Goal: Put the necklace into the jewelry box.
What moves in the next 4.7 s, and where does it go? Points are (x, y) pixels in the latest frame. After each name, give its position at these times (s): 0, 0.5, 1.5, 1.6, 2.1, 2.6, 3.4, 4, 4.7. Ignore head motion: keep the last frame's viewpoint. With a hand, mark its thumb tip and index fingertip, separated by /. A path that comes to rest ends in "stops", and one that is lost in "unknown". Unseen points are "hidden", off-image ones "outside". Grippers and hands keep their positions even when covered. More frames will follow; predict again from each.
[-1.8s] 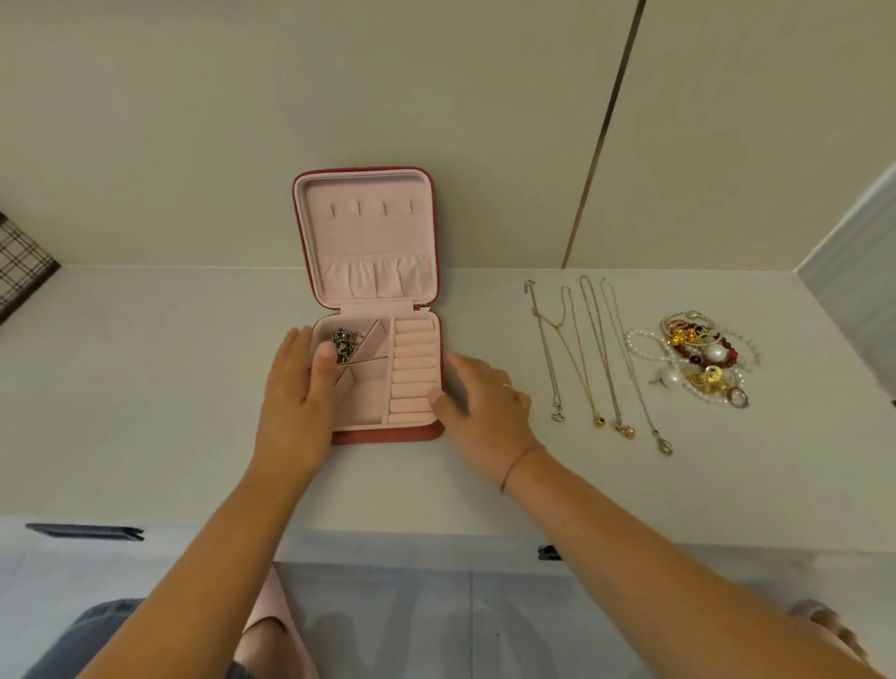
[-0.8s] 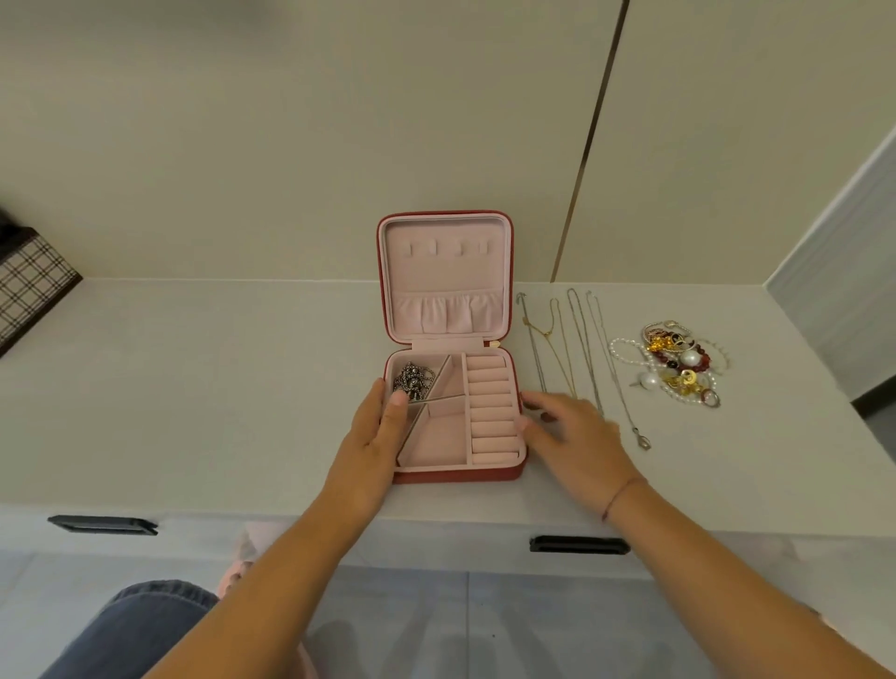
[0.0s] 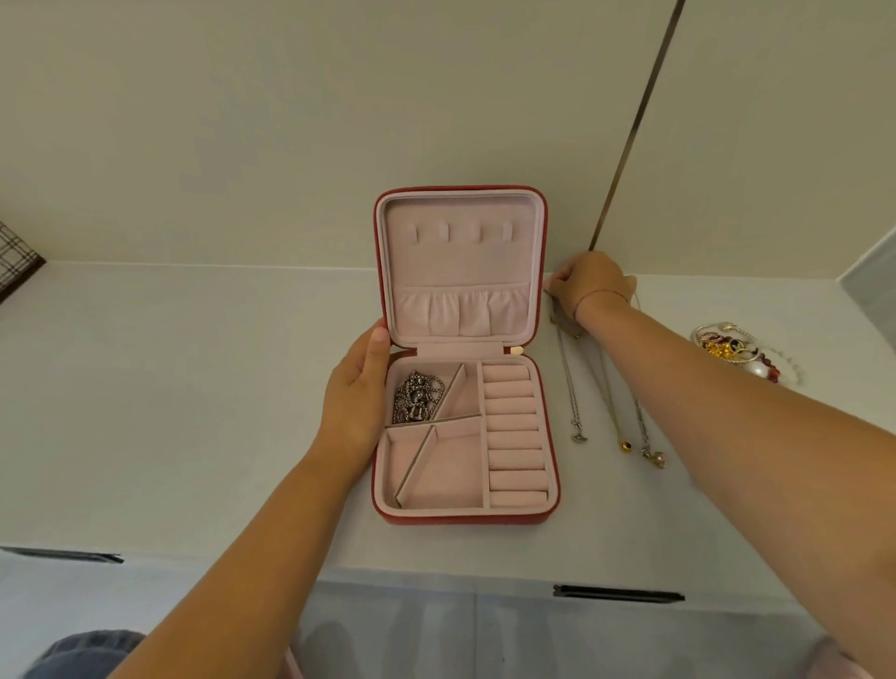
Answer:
silver necklace with small charm: (567, 371) (567, 371) (539, 402) (535, 407) (526, 388) (451, 306) (422, 269) (437, 298) (455, 357)
left hand: (378, 325)/(405, 311) (385, 338)/(401, 325) (523, 366)/(531, 365) (515, 359)/(526, 356) (463, 308)/(477, 317) (390, 217)/(384, 229) (393, 214)/(379, 227) (388, 294)/(378, 297) (419, 352)/(427, 349)
right hand: (553, 276)/(560, 288) (566, 276)/(558, 290) (534, 343)/(533, 326) (538, 341)/(538, 323) (515, 347)/(490, 345) (438, 231)/(442, 247) (443, 209)/(445, 234) (444, 315)/(440, 313) (474, 383)/(454, 388)

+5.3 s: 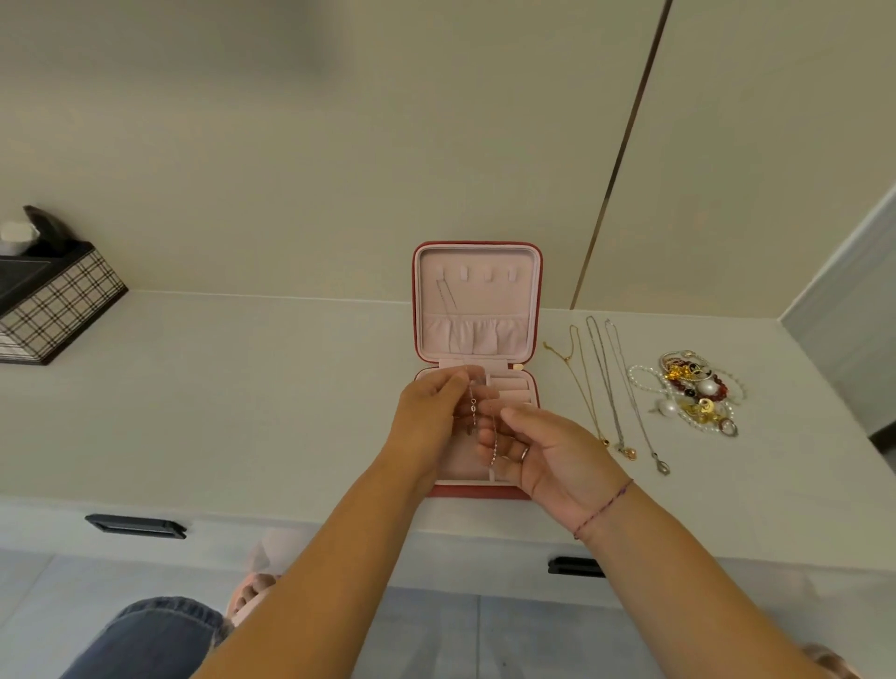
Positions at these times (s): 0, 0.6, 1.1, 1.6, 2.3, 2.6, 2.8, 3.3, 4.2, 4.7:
silver necklace with small charm: (473, 396) (461, 377) (461, 371) (476, 321) (470, 307) (462, 291) (465, 294) (444, 298) stops
left hand: (462, 375)/(486, 373) (473, 428)/(487, 423) (474, 437)/(487, 440) (472, 318)/(463, 293) (461, 334)/(452, 315) (457, 331)/(443, 313) (477, 317)/(459, 318) (435, 307)/(453, 326) (500, 344)/(500, 348) (503, 353)/(512, 355)
right hand: (495, 412)/(475, 405) (496, 416)/(484, 408) (467, 419)/(463, 426) (501, 309)/(493, 310) (509, 283)/(499, 282) (506, 249)/(497, 248) (495, 252)/(487, 253) (466, 270)/(456, 269) (578, 327)/(577, 326) (578, 320)/(580, 330)

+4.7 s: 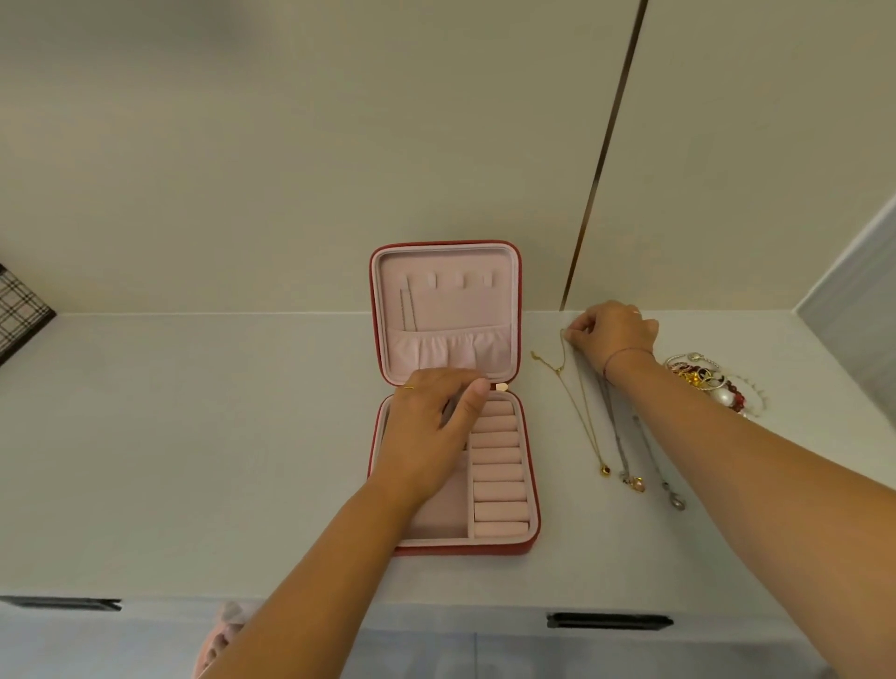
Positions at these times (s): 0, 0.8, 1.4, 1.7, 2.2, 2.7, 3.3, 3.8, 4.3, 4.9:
gold necklace with gold pendant: (580, 400) (567, 409) (548, 389) (443, 320) (430, 270) (423, 313) (443, 353) (458, 351) (454, 349) (415, 317)
left hand: (479, 378)/(493, 376) (504, 357)/(513, 343) (481, 328)/(489, 330) (417, 281)/(421, 288) (405, 261)/(412, 278) (422, 318)/(432, 328) (422, 337)/(449, 336) (433, 332)/(425, 324) (435, 322)/(427, 345) (377, 310)/(422, 362)
right hand: (569, 323)/(571, 334) (553, 321)/(550, 343) (529, 311)/(526, 319) (457, 293)/(459, 294) (463, 257)/(469, 274) (447, 332)/(445, 331) (474, 402)/(455, 389) (500, 399)/(488, 407) (506, 354)/(487, 371) (437, 281)/(417, 285)

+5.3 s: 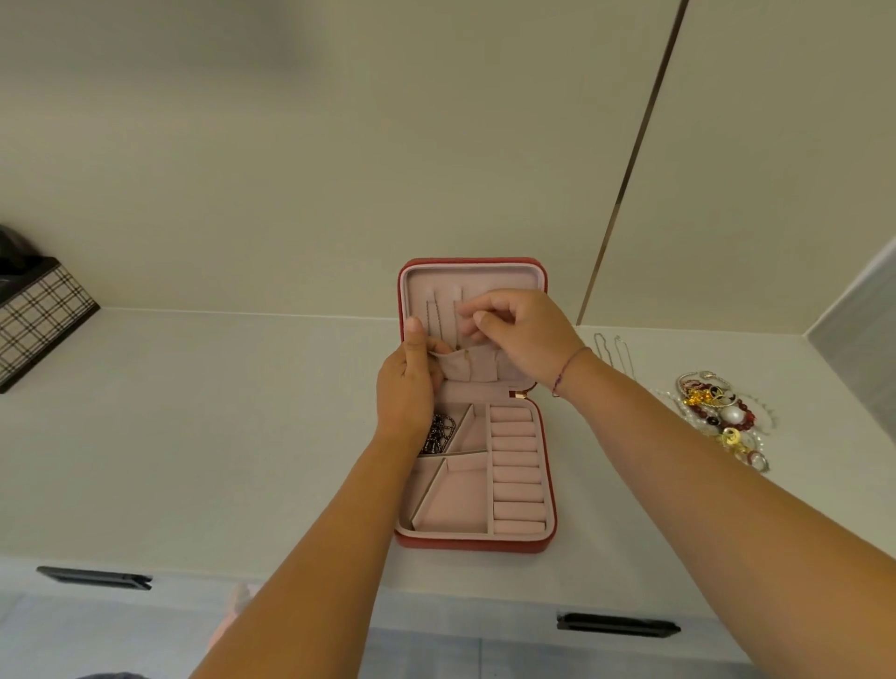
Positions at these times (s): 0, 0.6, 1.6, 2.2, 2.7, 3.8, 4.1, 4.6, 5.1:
necklace with peach pearl pendant: (603, 347) (603, 347) (623, 415) (584, 417) (498, 396) (492, 336) (498, 362) (522, 352) (511, 349)
left hand: (407, 318)/(453, 357) (474, 346)/(501, 363) (489, 355)/(501, 376) (548, 347)/(556, 343) (483, 323)/(481, 325) (481, 342)/(492, 345) (471, 340)/(503, 344) (459, 330)/(473, 329) (473, 328)/(469, 352)
right hand: (480, 311)/(458, 307) (609, 330)/(608, 328) (599, 328)/(605, 347) (552, 329)/(550, 338) (512, 314)/(514, 316) (492, 363)/(486, 354) (483, 399)/(481, 386) (539, 386)/(538, 391) (531, 377)/(523, 388)

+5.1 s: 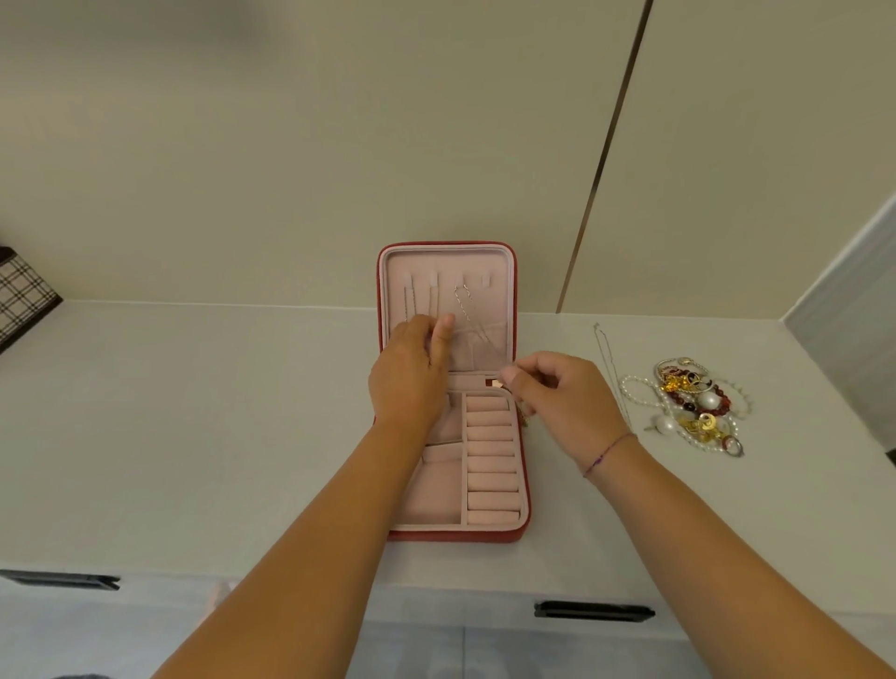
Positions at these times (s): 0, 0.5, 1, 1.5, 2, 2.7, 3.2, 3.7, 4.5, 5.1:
necklace with peach pearl pendant: (484, 337) (454, 289) (468, 301) stops
silver necklace with teardrop pendant: (612, 374) (612, 374) (612, 374) (612, 374) (620, 408) (623, 412) (558, 388) (526, 349) (503, 346) (513, 364)
left hand: (447, 316)/(445, 341) (423, 313)/(442, 347) (429, 315)/(440, 329) (435, 323)/(438, 330) (435, 322)/(440, 330) (437, 321)/(442, 328) (530, 316)/(535, 299) (477, 274)/(478, 283) (475, 311)/(478, 318) (470, 335)/(472, 313)
right hand: (506, 366)/(498, 377) (472, 257)/(458, 260) (553, 327)/(541, 321) (603, 327)/(608, 338) (612, 327)/(614, 342) (613, 332)/(609, 345) (546, 299)/(547, 322) (505, 287)/(507, 291) (501, 319)/(511, 331) (529, 421)/(526, 423)

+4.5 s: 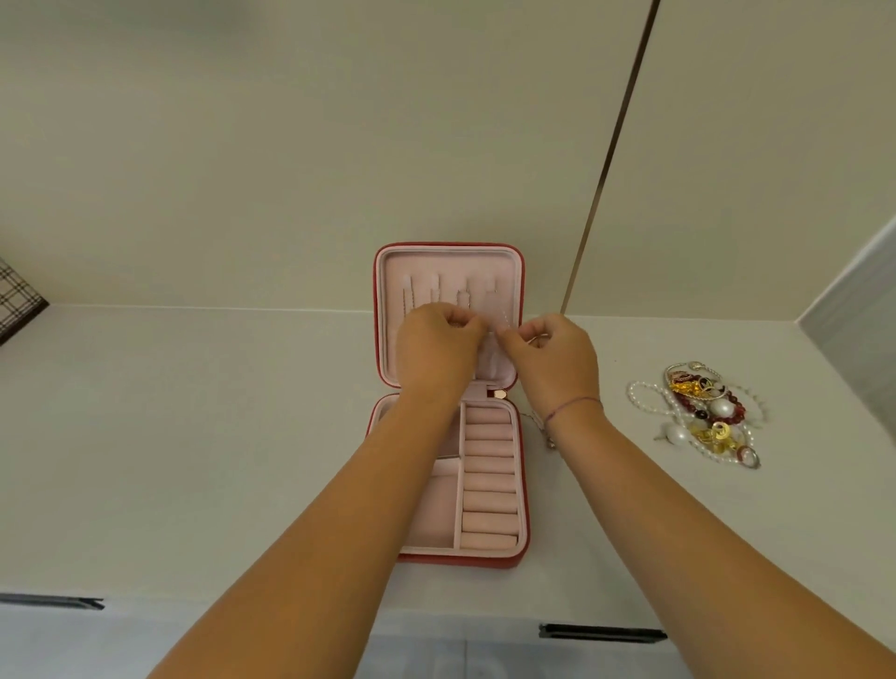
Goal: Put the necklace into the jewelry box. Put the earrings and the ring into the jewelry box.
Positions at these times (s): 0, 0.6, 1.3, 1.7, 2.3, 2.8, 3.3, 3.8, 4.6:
red jewelry box with pink lining: (454, 398) (454, 398) (458, 399) (455, 403) (447, 402) (488, 395) (541, 398) stops
silver necklace with teardrop pendant: (504, 357) (512, 371) (499, 301) (505, 315) (577, 305) stops
white pearl earring: (675, 434) (675, 434) (675, 434) (675, 434) (675, 434) (675, 434) (678, 437) (681, 439) (573, 404)
left hand: (475, 315)/(479, 323) (470, 341)/(472, 317) (463, 322)/(476, 350) (468, 327)/(481, 357) (340, 384)/(374, 396) (412, 415)/(450, 409) (491, 421)/(494, 402) (500, 445)/(501, 414) (514, 463)/(488, 394)
right hand: (503, 324)/(513, 336) (533, 432)/(529, 434) (519, 254)/(498, 255) (509, 287)/(495, 282) (507, 448)/(509, 415) (560, 475)/(549, 431) (647, 470)/(635, 433) (666, 443)/(665, 421) (568, 406)/(560, 395)

